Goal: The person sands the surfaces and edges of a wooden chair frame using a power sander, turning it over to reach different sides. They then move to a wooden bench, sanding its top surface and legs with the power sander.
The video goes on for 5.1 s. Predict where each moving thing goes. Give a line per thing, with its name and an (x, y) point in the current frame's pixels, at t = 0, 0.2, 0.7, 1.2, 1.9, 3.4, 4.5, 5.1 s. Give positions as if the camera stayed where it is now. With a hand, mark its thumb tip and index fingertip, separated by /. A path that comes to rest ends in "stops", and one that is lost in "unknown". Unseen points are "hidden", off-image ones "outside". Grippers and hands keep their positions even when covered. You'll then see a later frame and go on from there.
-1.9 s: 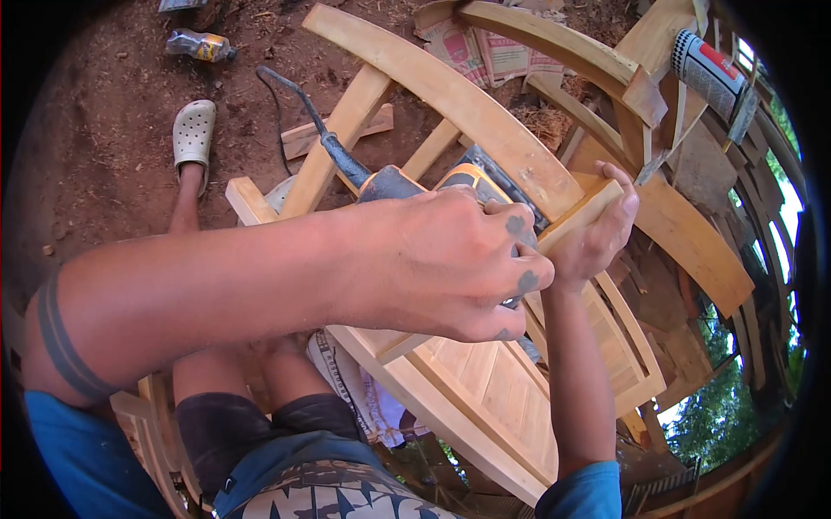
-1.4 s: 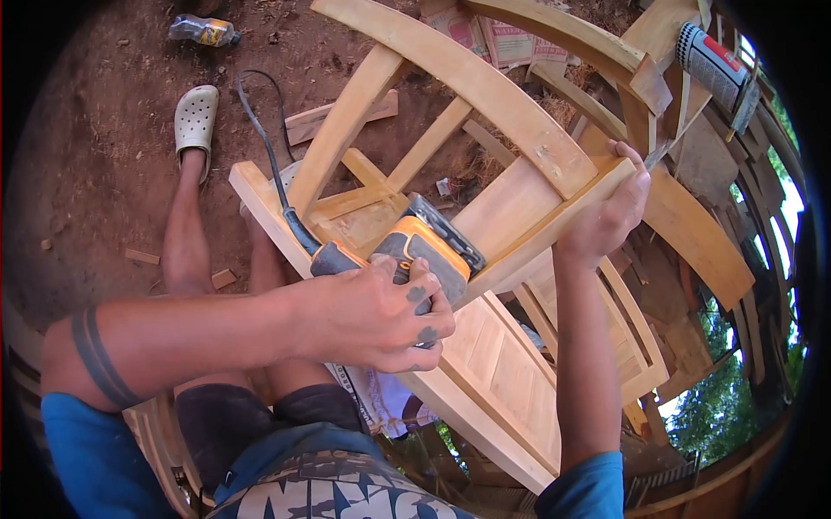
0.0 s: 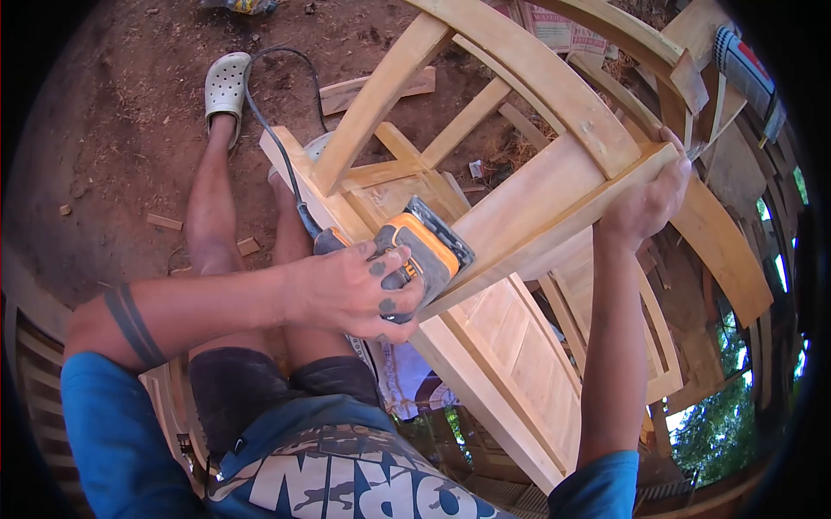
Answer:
orange and grey power sander: (413, 257) (432, 242) (453, 228) (548, 151) (535, 134) (650, 123) (530, 17) (598, 78)
left hand: (391, 304)/(408, 297) (408, 301)/(428, 292) (435, 281)/(460, 266) (532, 191)/(567, 171) (513, 142)/(548, 109) (628, 174)/(669, 133) (529, 44)/outside (568, 82)/(578, 8)

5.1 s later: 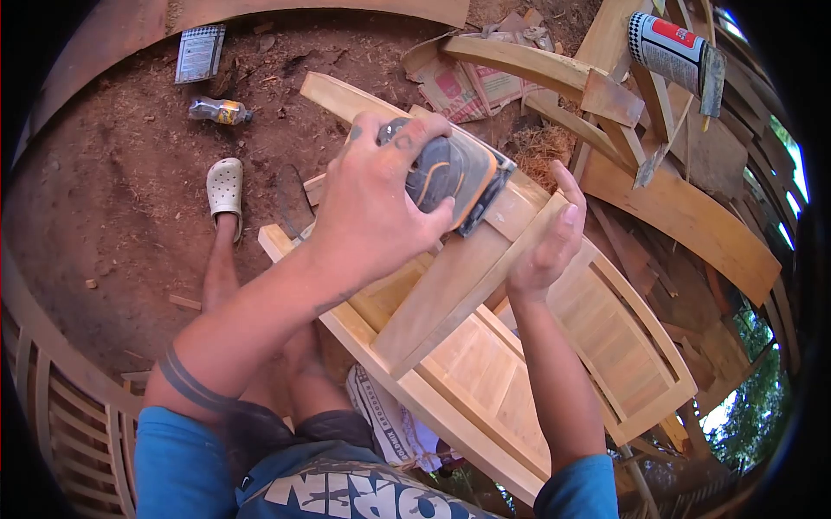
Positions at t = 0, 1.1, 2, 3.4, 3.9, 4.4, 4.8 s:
orange and grey power sander: (451, 175) (484, 181) (363, 127) (327, 98) (452, 194) (308, 96) (362, 129)
left hand: (429, 188)/(420, 121) (433, 163)/(425, 100) (356, 132)/(336, 85) (303, 119)/(322, 85) (429, 182)/(481, 192) (282, 102)/(300, 93) (343, 127)/(374, 128)
right hand: (573, 204)/(555, 166) (579, 207)/(559, 166) (555, 194)/(557, 169) (567, 199)/(590, 189) (474, 298)/(500, 303) (472, 300)/(484, 309) (473, 297)/(486, 307)

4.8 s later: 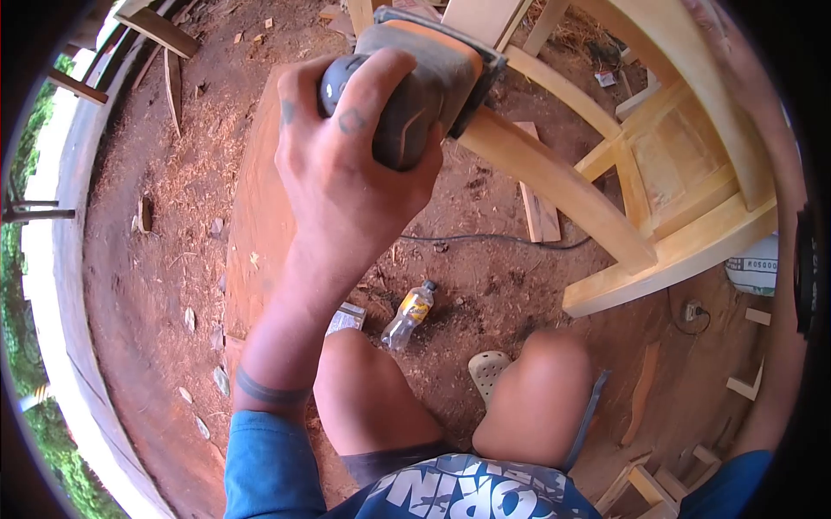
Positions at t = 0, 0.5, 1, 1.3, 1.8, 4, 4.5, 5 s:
orange and grey power sander: (413, 91) (376, 220) (386, 218) (399, 161) (399, 141) hidden (484, 25) (498, 26)
left hand: (417, 131)/(400, 62) (382, 249)/(371, 230) (387, 246)/(383, 225) (400, 206)/(395, 169) (402, 180)/(391, 133) unknown

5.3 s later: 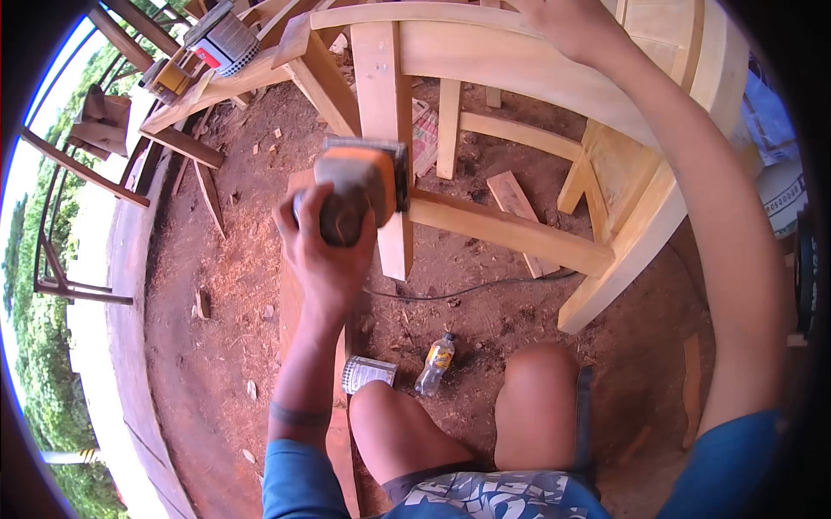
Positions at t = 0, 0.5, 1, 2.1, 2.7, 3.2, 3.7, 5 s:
orange and grey power sander: (353, 186) (342, 156) (321, 119) (329, 216) (367, 251) (344, 186) (328, 90) (338, 114)
left hand: (363, 215)/(328, 181) (350, 178)/(310, 142) (332, 142)/(281, 106) (357, 235)/(321, 212) (391, 283)/(371, 263) (374, 219)/(341, 181) (385, 128)/(341, 70) (377, 137)/(333, 94)

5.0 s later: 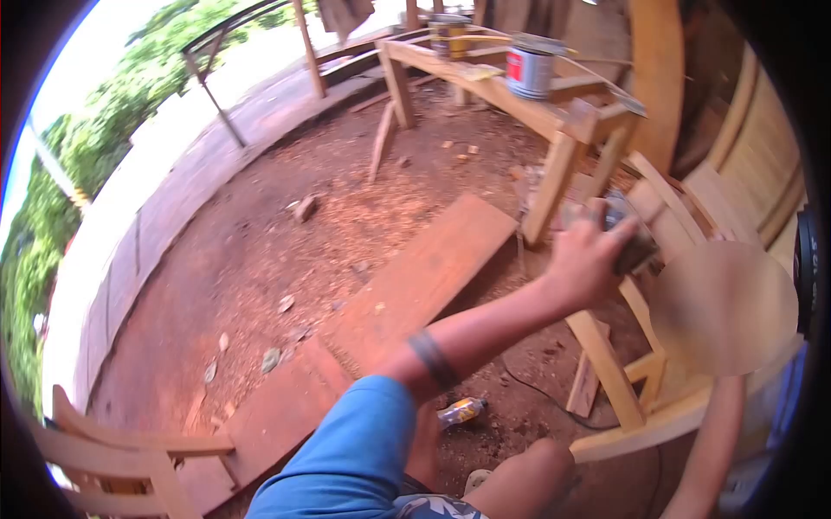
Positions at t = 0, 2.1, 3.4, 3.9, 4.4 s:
orange and grey power sander: (621, 234) hidden hidden hidden (622, 429)

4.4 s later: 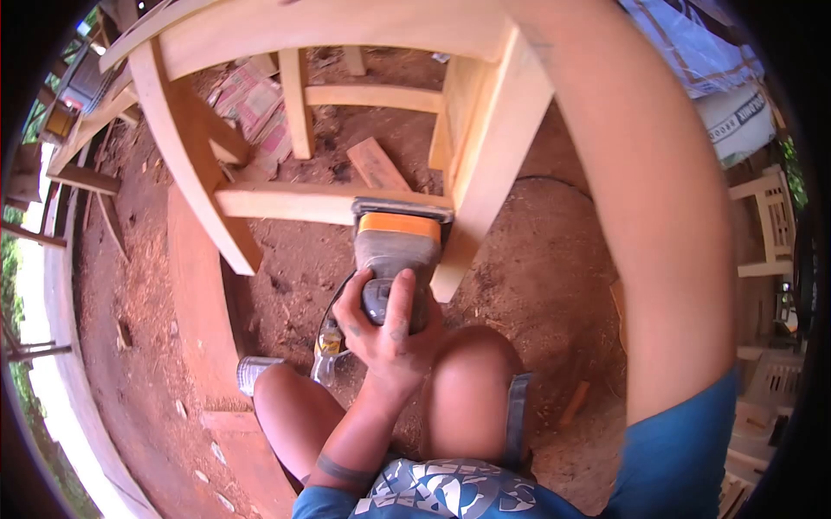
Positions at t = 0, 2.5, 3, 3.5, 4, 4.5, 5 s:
orange and grey power sander: (396, 256) (271, 238) (326, 247) (384, 257) (228, 240) (215, 237) (221, 241)
left hand: (416, 293)/(409, 265) (287, 264)/(239, 245) unknown
right hand: (287, 12)/outside (303, 0)/outside unknown

